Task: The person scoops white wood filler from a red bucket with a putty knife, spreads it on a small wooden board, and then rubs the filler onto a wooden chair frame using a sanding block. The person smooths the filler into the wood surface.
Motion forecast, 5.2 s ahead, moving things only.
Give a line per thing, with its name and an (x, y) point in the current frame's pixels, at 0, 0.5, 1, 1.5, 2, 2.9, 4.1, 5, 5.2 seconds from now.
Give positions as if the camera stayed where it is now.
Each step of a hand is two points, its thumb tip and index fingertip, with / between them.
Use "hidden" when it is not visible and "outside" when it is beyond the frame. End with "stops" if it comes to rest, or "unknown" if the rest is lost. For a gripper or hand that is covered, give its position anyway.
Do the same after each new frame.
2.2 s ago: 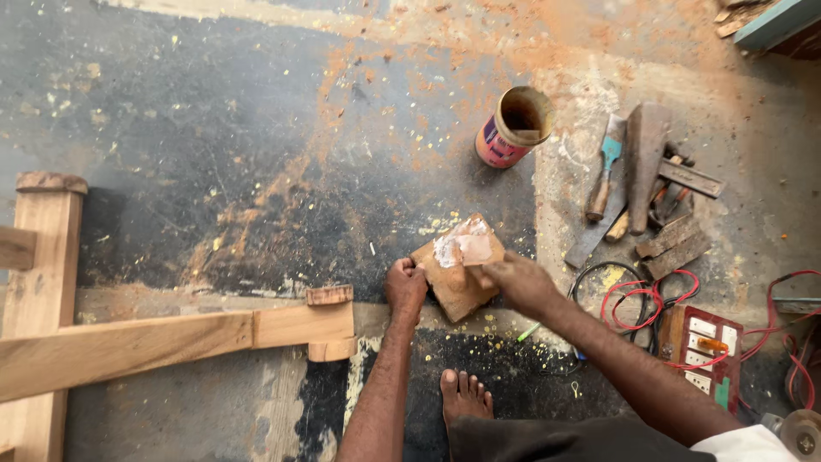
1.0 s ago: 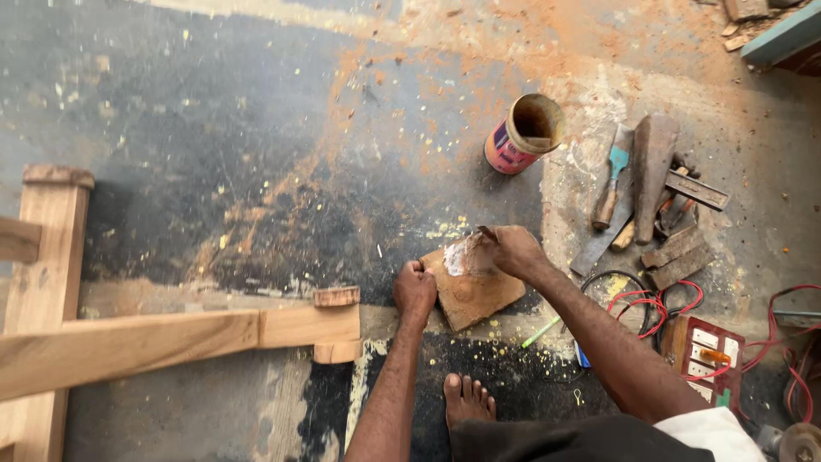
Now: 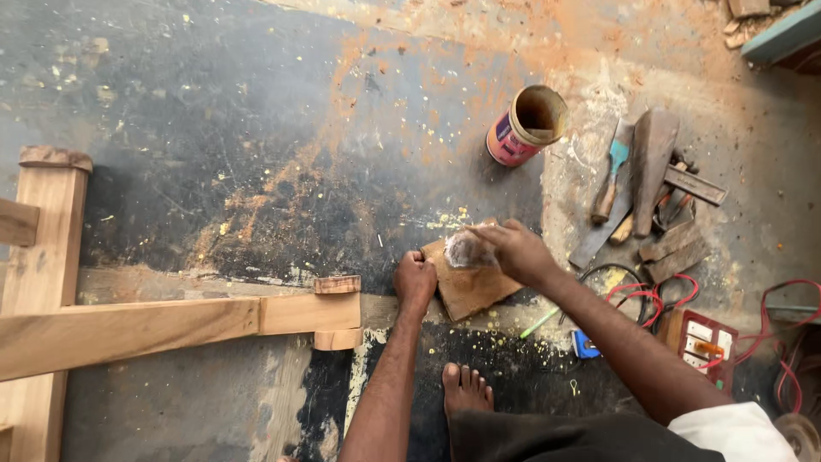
flat metal putty scraper: (476, 244) (496, 232) (495, 232) (478, 243) (494, 240) (493, 259) (486, 242) (445, 212) (334, 193)
left hand: (430, 261)/(425, 255) (430, 262)/(424, 256) (428, 264)/(425, 256) (428, 259)/(425, 253) (431, 263)/(424, 255) (430, 259)/(425, 255) (430, 262)/(426, 257) (343, 263)/(335, 267) outside/(4, 319)
right hand: (481, 250)/(464, 232) (506, 234)/(495, 228) (487, 247)/(478, 228) (481, 249)/(470, 247) (508, 241)/(491, 232) (507, 261)/(482, 268) (517, 241)/(494, 232) (447, 211)/(433, 192) (340, 201)/(324, 184)

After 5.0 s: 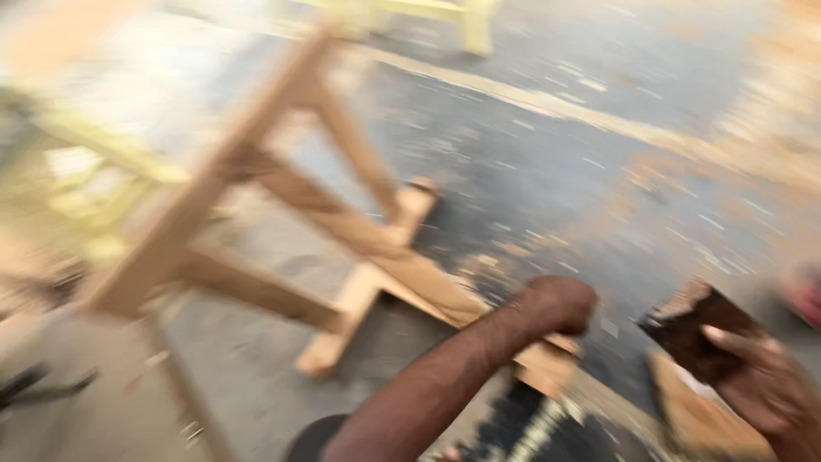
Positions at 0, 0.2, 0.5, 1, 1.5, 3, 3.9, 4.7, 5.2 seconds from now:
flat metal putty scraper: (699, 330) (597, 264) (423, 191) (316, 172) (323, 187) (328, 178) (347, 194) (346, 155) (352, 174)
left hand: (571, 326)/(562, 326) (396, 273)/(432, 247) (140, 175)/(141, 174) (183, 179)/(221, 208) (177, 179)/(213, 194) (188, 178)/(222, 193) (193, 174)/(227, 195) (194, 175)/(232, 210) (194, 175)/(233, 201)
right hand: (702, 329)/(691, 306) (602, 271)/(589, 256) (435, 211)/(433, 214) (332, 198)/(314, 172) (340, 208)/(318, 194) (337, 198)/(314, 198) (350, 197)/(336, 193) (346, 169)/(344, 160) (346, 186)/(339, 177)

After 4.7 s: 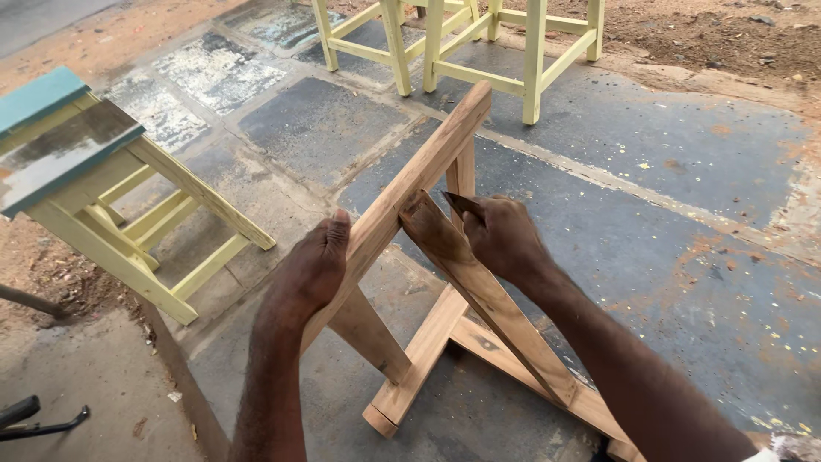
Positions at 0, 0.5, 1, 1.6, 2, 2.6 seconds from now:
flat metal putty scraper: (464, 207) (478, 227) (437, 227) (467, 187) (462, 205) (440, 194)
left hand: (339, 211)/(346, 248) (338, 212)/(344, 238) (347, 206)/(349, 245) (357, 202)/(357, 223) (360, 200)/(367, 215) (362, 193)/(371, 228)
right hand: (466, 220)/(458, 211) (472, 237)/(461, 227) (443, 255)/(419, 245) (465, 227)/(443, 213) (455, 245)/(439, 226) (449, 223)/(417, 214)

